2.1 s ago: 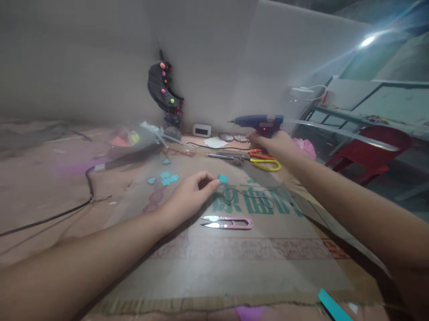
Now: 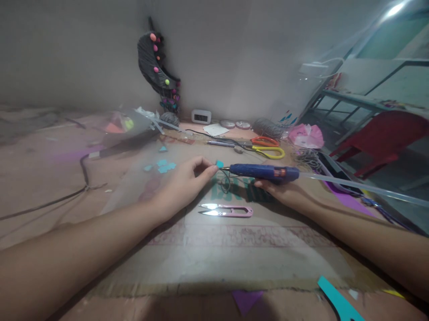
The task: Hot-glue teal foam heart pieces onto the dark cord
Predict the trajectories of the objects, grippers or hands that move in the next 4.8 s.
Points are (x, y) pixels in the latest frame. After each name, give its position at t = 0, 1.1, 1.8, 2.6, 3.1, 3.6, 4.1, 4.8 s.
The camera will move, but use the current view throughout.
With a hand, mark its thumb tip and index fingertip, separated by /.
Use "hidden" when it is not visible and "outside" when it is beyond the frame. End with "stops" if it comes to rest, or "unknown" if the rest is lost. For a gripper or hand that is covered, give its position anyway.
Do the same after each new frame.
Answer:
dark blue hot glue gun: (265, 173) (287, 141) (232, 120) stops
teal foam heart on dark cord: (220, 166) (220, 165) (220, 167) (220, 166) (222, 168) (225, 172) stops
left hand: (218, 167)/(214, 174) (217, 165)/(213, 173) (217, 167)/(214, 175) (218, 166)/(215, 174) (219, 169)/(215, 177) (223, 173)/(219, 182) stops
right hand: (251, 179)/(258, 181) (281, 147)/(265, 161) (230, 125)/(233, 130) (239, 143)/(238, 146) (229, 169)/(230, 178) (231, 168)/(231, 173) (226, 180)/(224, 176) (226, 176)/(227, 178)

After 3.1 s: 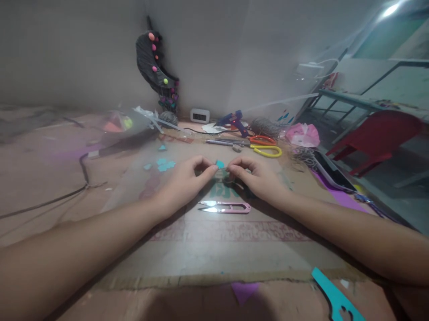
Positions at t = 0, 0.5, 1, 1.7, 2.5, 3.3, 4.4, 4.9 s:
right hand: (228, 167)/(229, 175) (229, 166)/(229, 171) (225, 177)/(223, 174) (225, 174)/(226, 175) (221, 178)/(219, 176) (256, 137)/(257, 157) (229, 163)/(228, 170) (226, 169)/(228, 177)

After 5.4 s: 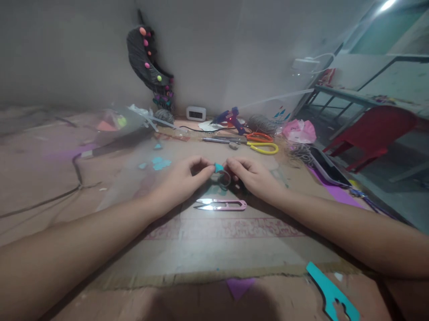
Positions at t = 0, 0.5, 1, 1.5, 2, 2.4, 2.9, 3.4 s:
dark blue hot glue gun: (229, 117) (229, 117) (229, 117) (229, 117) (229, 117) (229, 113) (261, 121) (255, 161)
teal foam heart on dark cord: (219, 169) (219, 171) (217, 168) (218, 168) (217, 167) (217, 167) (213, 163) (210, 161)
left hand: (217, 167)/(213, 174) (218, 170)/(213, 179) (215, 167)/(209, 175) (215, 166)/(209, 175) (215, 164)/(209, 173) (213, 165)/(210, 172) (211, 161)/(206, 170) (207, 159)/(202, 168)
right hand: (225, 160)/(229, 178) (221, 169)/(223, 176) (220, 172)/(222, 178) (233, 151)/(235, 154) (238, 127)/(242, 118) (227, 125)/(233, 121) (247, 138)/(246, 140) (244, 171)/(244, 172)

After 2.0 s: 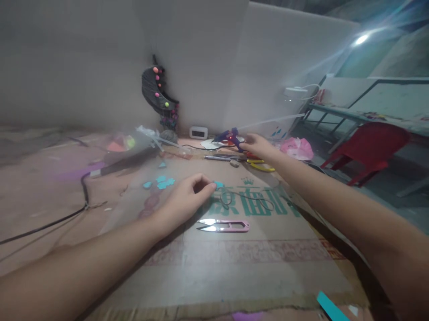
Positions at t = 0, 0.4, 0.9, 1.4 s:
dark blue hot glue gun: (229, 136) (229, 134) (259, 148) (255, 186)
teal foam heart on dark cord: (220, 186) (220, 186) (216, 182) (213, 180)
left hand: (218, 184)/(212, 192) (216, 184)/(213, 192) (214, 181)/(209, 189) (210, 179)/(205, 187)
right hand: (238, 146)/(242, 137) (228, 144)/(233, 140) (248, 158)/(246, 159) (246, 190)/(246, 191)

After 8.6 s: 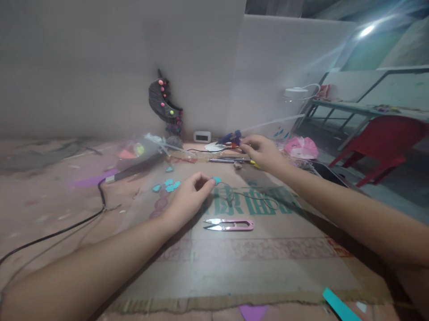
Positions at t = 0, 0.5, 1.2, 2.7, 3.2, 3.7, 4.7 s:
teal foam heart on dark cord: (218, 181) (218, 179) (224, 190) (221, 187) (222, 186) (222, 185) (221, 190)
left hand: (215, 180)/(211, 188) (215, 179)/(212, 187) (222, 191)/(218, 199) (220, 187)/(217, 193) (219, 185)/(216, 193) (221, 187)/(217, 194) (221, 188)/(225, 180)
right hand: (241, 148)/(239, 150) (227, 183)/(221, 188) (226, 184)/(226, 185) (221, 189)/(223, 193) (221, 187)/(223, 193) (224, 184)/(226, 193) (224, 188)/(225, 192)

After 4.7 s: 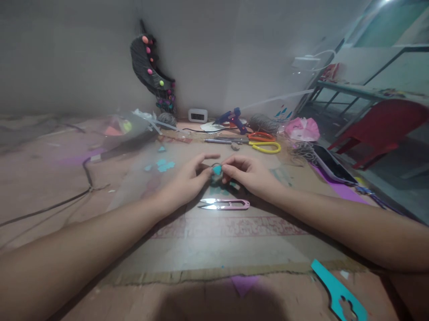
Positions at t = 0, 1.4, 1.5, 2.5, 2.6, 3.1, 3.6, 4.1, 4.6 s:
left hand: (216, 168)/(221, 160) (218, 166)/(212, 174) (217, 165)/(211, 172) (217, 165)/(212, 172) (217, 165)/(212, 172) (218, 167)/(212, 175) stops
right hand: (220, 168)/(221, 171) (231, 152)/(228, 156) (234, 148)/(235, 155) (235, 160)/(238, 157) (235, 160)/(237, 157) (225, 157)/(222, 166) (221, 165)/(221, 170) stops

